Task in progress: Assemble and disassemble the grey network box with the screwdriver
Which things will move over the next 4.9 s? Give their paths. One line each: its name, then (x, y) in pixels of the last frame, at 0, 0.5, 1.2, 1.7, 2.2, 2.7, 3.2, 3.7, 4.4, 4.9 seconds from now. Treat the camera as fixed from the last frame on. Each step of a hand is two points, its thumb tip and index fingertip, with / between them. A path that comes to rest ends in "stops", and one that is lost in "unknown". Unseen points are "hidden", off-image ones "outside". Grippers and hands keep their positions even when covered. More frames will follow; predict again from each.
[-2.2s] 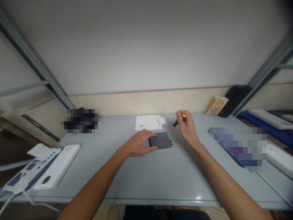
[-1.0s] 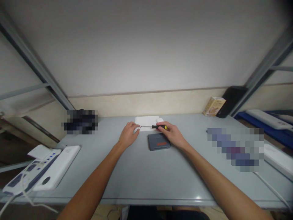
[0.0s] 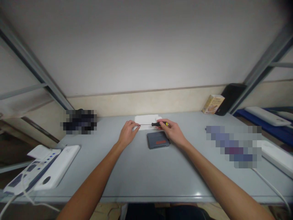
black and yellow screwdriver: (155, 124) (155, 124) (155, 125) (156, 125) (157, 124) (165, 118) (186, 116) (182, 118) (171, 119) (172, 117)
small black screw: (140, 125) (139, 125) (139, 125) (140, 126) (141, 126) (148, 125) (167, 125) (166, 130) stops
left hand: (139, 127)/(140, 126) (139, 127)/(139, 126) (139, 127)/(140, 126) (140, 127)/(141, 126) (141, 128)/(142, 127) (147, 132)/(148, 123) (154, 145)/(156, 136) (151, 135)/(154, 128) (155, 138)/(159, 133) (155, 138)/(159, 133)
right hand: (160, 123)/(157, 121) (160, 123)/(157, 122) (160, 122)/(158, 122) (161, 122)/(158, 121) (161, 121)/(159, 120) (173, 113)/(172, 110) (200, 105)/(195, 104) (190, 106)/(187, 103) (178, 110)/(172, 102) (180, 103)/(173, 105)

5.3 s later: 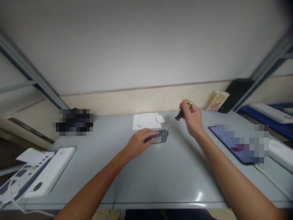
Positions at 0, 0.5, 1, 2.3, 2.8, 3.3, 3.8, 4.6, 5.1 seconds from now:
black and yellow screwdriver: (179, 116) (158, 120) (155, 122) (159, 118) (160, 118) (160, 118) (165, 119) (161, 120) (155, 121)
small black screw: (140, 126) (140, 126) (141, 125) (142, 123) (143, 124) (144, 126) (149, 130) stops
left hand: (155, 139)/(159, 133) (133, 121)/(136, 120) (137, 126)/(139, 123) (141, 125)/(143, 125) (142, 126)/(143, 125) (143, 128)/(145, 127) (146, 131)/(151, 131) (149, 135)/(151, 132) (148, 135)/(151, 132)
right hand: (184, 100)/(181, 109) (162, 114)/(159, 117) (160, 117)/(157, 119) (166, 112)/(161, 115) (167, 111)/(162, 114) (167, 112)/(164, 112) (172, 108)/(170, 111) (166, 114)/(165, 103) (163, 118)/(157, 107)

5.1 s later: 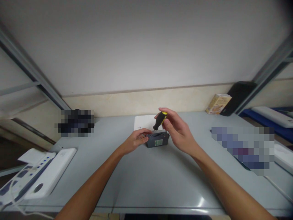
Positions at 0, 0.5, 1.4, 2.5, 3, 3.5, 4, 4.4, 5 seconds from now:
grey network box: (157, 139) (159, 140) (159, 146) (158, 141) stops
black and yellow screwdriver: (157, 124) (163, 122) (166, 119) (157, 121) (156, 122) (157, 122) (157, 121) (157, 121) (178, 117)
small black screw: (140, 128) (140, 128) (140, 128) hidden (140, 125) (140, 125) (140, 126) (141, 127) (163, 133)
left hand: (150, 138)/(153, 134) (152, 138)/(155, 135) (152, 139)/(151, 139) (143, 127)/(144, 134) (138, 127)/(138, 124) (140, 127)/(141, 127) (139, 127)/(141, 127) (140, 129)/(142, 127) (148, 132)/(152, 128)
right hand: (165, 122)/(159, 110) (166, 117)/(168, 108) (170, 114)/(174, 112) (162, 121)/(165, 118) (162, 121)/(166, 119) (164, 120)/(168, 118) (164, 121)/(168, 118) (163, 120)/(167, 116) (186, 107)/(183, 102)

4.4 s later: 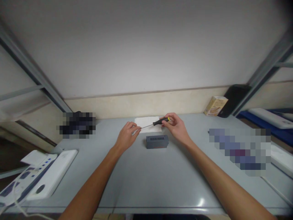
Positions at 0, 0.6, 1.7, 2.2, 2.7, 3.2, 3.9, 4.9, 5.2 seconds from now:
black and yellow screwdriver: (157, 123) (176, 119) (176, 120) (163, 121) (152, 127) (155, 125) (156, 124) (167, 122) (165, 125)
small black screw: (141, 128) (162, 134) (165, 135) hidden hidden hidden hidden hidden hidden
small black screw: (139, 129) (139, 129) (139, 129) (139, 129) (138, 129) (139, 128) (140, 129) (149, 134) (151, 136)
left hand: (140, 130)/(142, 129) (147, 133)/(151, 129) (156, 145)/(159, 135) (140, 129)/(144, 126) (135, 130)/(137, 127) (139, 129)/(140, 129) (140, 130)/(140, 130) (143, 131)/(146, 132) (148, 136)/(150, 136)
right hand: (162, 122)/(166, 118) (184, 109)/(180, 104) (177, 111)/(182, 109) (169, 115)/(167, 118) (158, 126)/(156, 123) (161, 122)/(159, 120) (162, 123)/(160, 120) (177, 113)/(172, 115) (173, 116)/(170, 118)

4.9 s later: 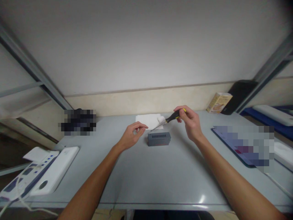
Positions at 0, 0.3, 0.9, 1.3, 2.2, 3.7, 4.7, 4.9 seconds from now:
black and yellow screwdriver: (169, 119) (167, 121) (160, 120) (159, 121) (159, 120) (167, 119) (183, 134) (182, 137)
left hand: (145, 128)/(148, 129) (149, 133)/(151, 133) (151, 133)/(152, 134) (152, 133)/(153, 134) (152, 133)/(153, 133) (151, 132)/(153, 132) (157, 142)/(159, 135) (157, 144)/(160, 137)
right hand: (180, 110)/(175, 112) (176, 112)/(172, 114) (168, 117)/(164, 104) (163, 119)/(162, 103) (166, 116)/(162, 104) (171, 109)/(173, 108) (187, 122)/(184, 125) (186, 126)/(183, 129)

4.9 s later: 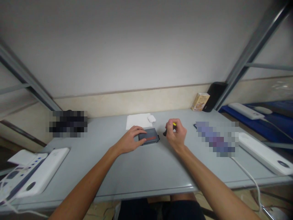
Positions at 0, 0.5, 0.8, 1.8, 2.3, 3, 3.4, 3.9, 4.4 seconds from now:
black and yellow screwdriver: (166, 132) (166, 132) (165, 133) (165, 133) (166, 128) (160, 133) (159, 134) (157, 136) (155, 138)
left hand: (146, 140)/(148, 134) (145, 139)/(148, 134) (146, 140)/(150, 135) (148, 142)/(151, 138) (150, 144)/(152, 139) (133, 125)/(134, 125) (134, 127)/(136, 125) (140, 129)/(142, 129) (142, 132)/(145, 132)
right hand: (169, 122)/(167, 125) (170, 122)/(168, 125) (169, 122)/(167, 125) (168, 122)/(166, 125) (172, 117)/(170, 121) (164, 120)/(163, 125) (162, 122)/(162, 127) (160, 127)/(159, 130) (157, 129)/(156, 133)

